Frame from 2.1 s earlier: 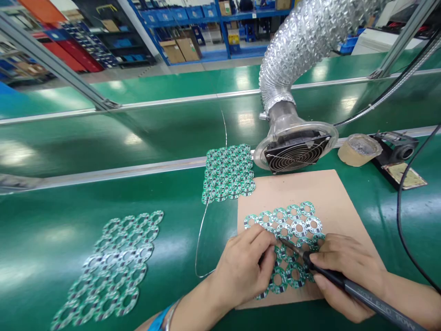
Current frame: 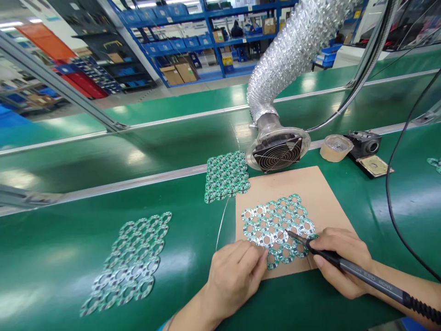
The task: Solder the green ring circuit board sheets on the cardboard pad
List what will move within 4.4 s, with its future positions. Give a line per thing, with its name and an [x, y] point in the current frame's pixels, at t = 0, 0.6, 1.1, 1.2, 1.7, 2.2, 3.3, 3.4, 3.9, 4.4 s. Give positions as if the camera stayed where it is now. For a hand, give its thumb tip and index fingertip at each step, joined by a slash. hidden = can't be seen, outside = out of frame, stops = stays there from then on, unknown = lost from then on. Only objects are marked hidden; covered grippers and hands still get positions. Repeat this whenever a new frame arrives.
thin solder wire: [223, 213] [225, 213] [226, 214] [226, 214] [227, 214] [227, 215] [231, 219] [231, 219] [227, 219] [226, 217]
left hand: [262, 251]/[261, 262] [265, 252]/[263, 261] [267, 256]/[266, 263] [268, 256]/[267, 263] [269, 255]/[266, 265] [271, 257]/[269, 267] [274, 261]/[269, 277] [274, 261]/[270, 277] [269, 260]/[265, 275] [265, 259]/[261, 275]
right hand: [321, 258]/[312, 250] [322, 260]/[312, 250] [325, 263]/[315, 255] [325, 263]/[314, 254] [325, 264]/[315, 255] [329, 265]/[319, 257] [327, 271]/[317, 264] stops

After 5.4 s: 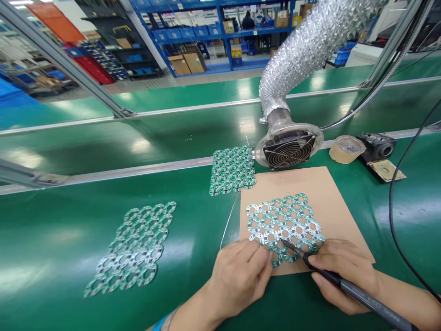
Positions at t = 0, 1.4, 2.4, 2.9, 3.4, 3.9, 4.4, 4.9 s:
black soldering iron: [349, 288] [370, 300] [372, 300] [372, 304] [375, 308] [375, 309] [373, 312] [380, 314]
thin solder wire: [232, 210] [240, 209] [244, 207] [245, 209] [246, 209] [248, 209] [249, 212] [245, 208]
left hand: [268, 253]/[261, 269] [278, 264]/[281, 263] [281, 264]/[283, 267] [283, 266]/[285, 270] [284, 267]/[285, 271] [287, 268]/[288, 271] [287, 273]/[288, 278] [280, 274]/[281, 279]
right hand: [319, 273]/[310, 263] [338, 286]/[332, 276] [341, 287]/[335, 279] [343, 294]/[334, 283] [346, 298]/[337, 287] [347, 299]/[338, 291] [345, 303]/[337, 295] [352, 303]/[342, 293]

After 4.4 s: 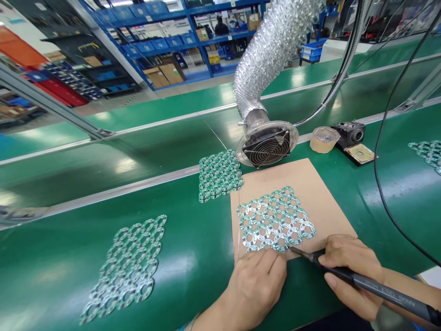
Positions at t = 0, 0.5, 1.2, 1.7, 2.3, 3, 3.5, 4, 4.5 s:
black soldering iron: [356, 279] [359, 279] [340, 293] [341, 288] [337, 289] [338, 286] [337, 288] [329, 289] [329, 287]
thin solder wire: [239, 211] [235, 209] [233, 208] [232, 209] [234, 208] [234, 206] stops
left hand: [281, 262]/[283, 266] [274, 264]/[276, 268] [269, 264]/[267, 274] [265, 267]/[265, 277] [267, 266]/[267, 276] [270, 258]/[272, 261] [262, 258]/[268, 259] [264, 256]/[272, 253] [265, 255]/[271, 252]
right hand: [333, 277]/[324, 271] [338, 276]/[326, 268] [320, 283]/[310, 276] [322, 283]/[309, 274] [320, 286]/[307, 278] [320, 281]/[308, 274] [319, 279]/[307, 269] [314, 279]/[302, 273] [312, 279]/[303, 270]

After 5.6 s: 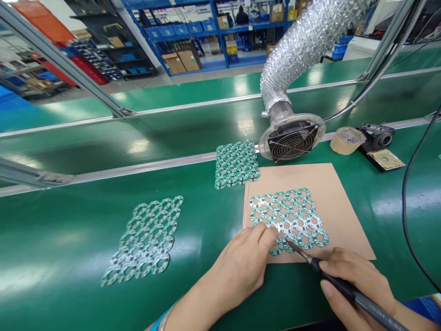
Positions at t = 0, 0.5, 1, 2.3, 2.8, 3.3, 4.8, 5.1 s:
black soldering iron: [351, 292] [343, 293] [374, 263] [348, 291] [333, 277] [321, 265] [342, 257] [354, 242]
thin solder wire: [248, 193] [247, 194] [242, 193] [246, 197] [249, 203] [248, 197] [203, 185] [212, 183]
green ring circuit board sheet: [287, 220] [287, 220] [288, 219] [293, 212] stops
brown cardboard pad: [302, 212] [302, 212] [303, 211] [306, 203] stops
left hand: [260, 249]/[278, 241] [263, 244]/[269, 248] [261, 246]/[266, 252] [271, 251]/[279, 257] [277, 259]/[281, 265] [278, 258]/[282, 258] [251, 250]/[255, 254] [262, 252]/[264, 255]
right hand: [332, 283]/[322, 272] [320, 280]/[313, 269] [349, 255]/[347, 243] [328, 279]/[318, 269] [315, 264]/[300, 260] [305, 249]/[291, 247] [324, 255]/[313, 243] [337, 243]/[329, 235]

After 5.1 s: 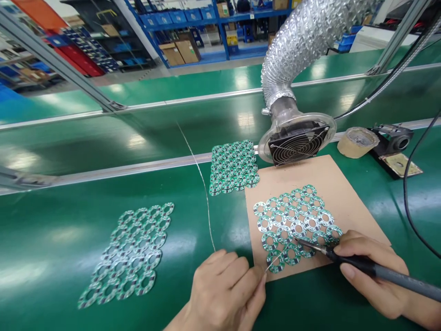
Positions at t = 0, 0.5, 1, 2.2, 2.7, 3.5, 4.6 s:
black soldering iron: [369, 268] [364, 269] [366, 271] [366, 270] [362, 276] [357, 277] [335, 264]
thin solder wire: [205, 191] [208, 186] [210, 186] [211, 185] [212, 182] [211, 182] [193, 176]
left hand: [261, 274]/[263, 277] [264, 273]/[268, 277] [266, 271]/[268, 277] [271, 264]/[271, 273] [274, 258]/[268, 275] [274, 250]/[269, 261] [252, 248]/[258, 245]
right hand: [347, 265]/[339, 256] [339, 264]/[331, 256] [338, 266]/[330, 257] [340, 265]/[331, 255] [334, 267]/[326, 257] [329, 266]/[323, 255] [313, 257]/[301, 246]

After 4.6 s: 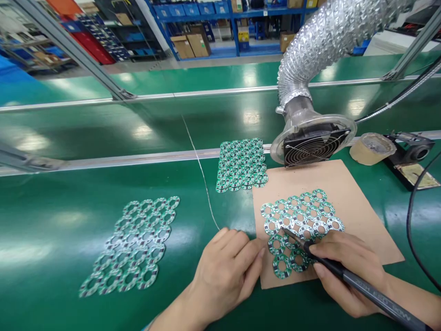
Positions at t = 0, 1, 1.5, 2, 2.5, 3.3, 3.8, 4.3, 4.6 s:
black soldering iron: [348, 277] [364, 267] [363, 267] [370, 262] [363, 262] [362, 259] [360, 257] [357, 256] [362, 250]
thin solder wire: [202, 172] [211, 174] [212, 176] [213, 168] [212, 167] [211, 166] [209, 165] stops
left hand: [258, 250]/[264, 247] [274, 250]/[279, 244] [276, 249]/[279, 246] [285, 238]/[287, 238] [281, 237]/[284, 236] [283, 232]/[282, 234] [283, 226]/[284, 227] [285, 225]/[286, 226] [274, 223]/[277, 223]
right hand: [322, 266]/[312, 253] [342, 258]/[330, 249] [338, 258]/[328, 249] [343, 253]/[334, 241] [339, 253]/[328, 243] [337, 250]/[327, 239] [335, 248]/[326, 236] [333, 248]/[324, 236] [336, 242]/[328, 229]

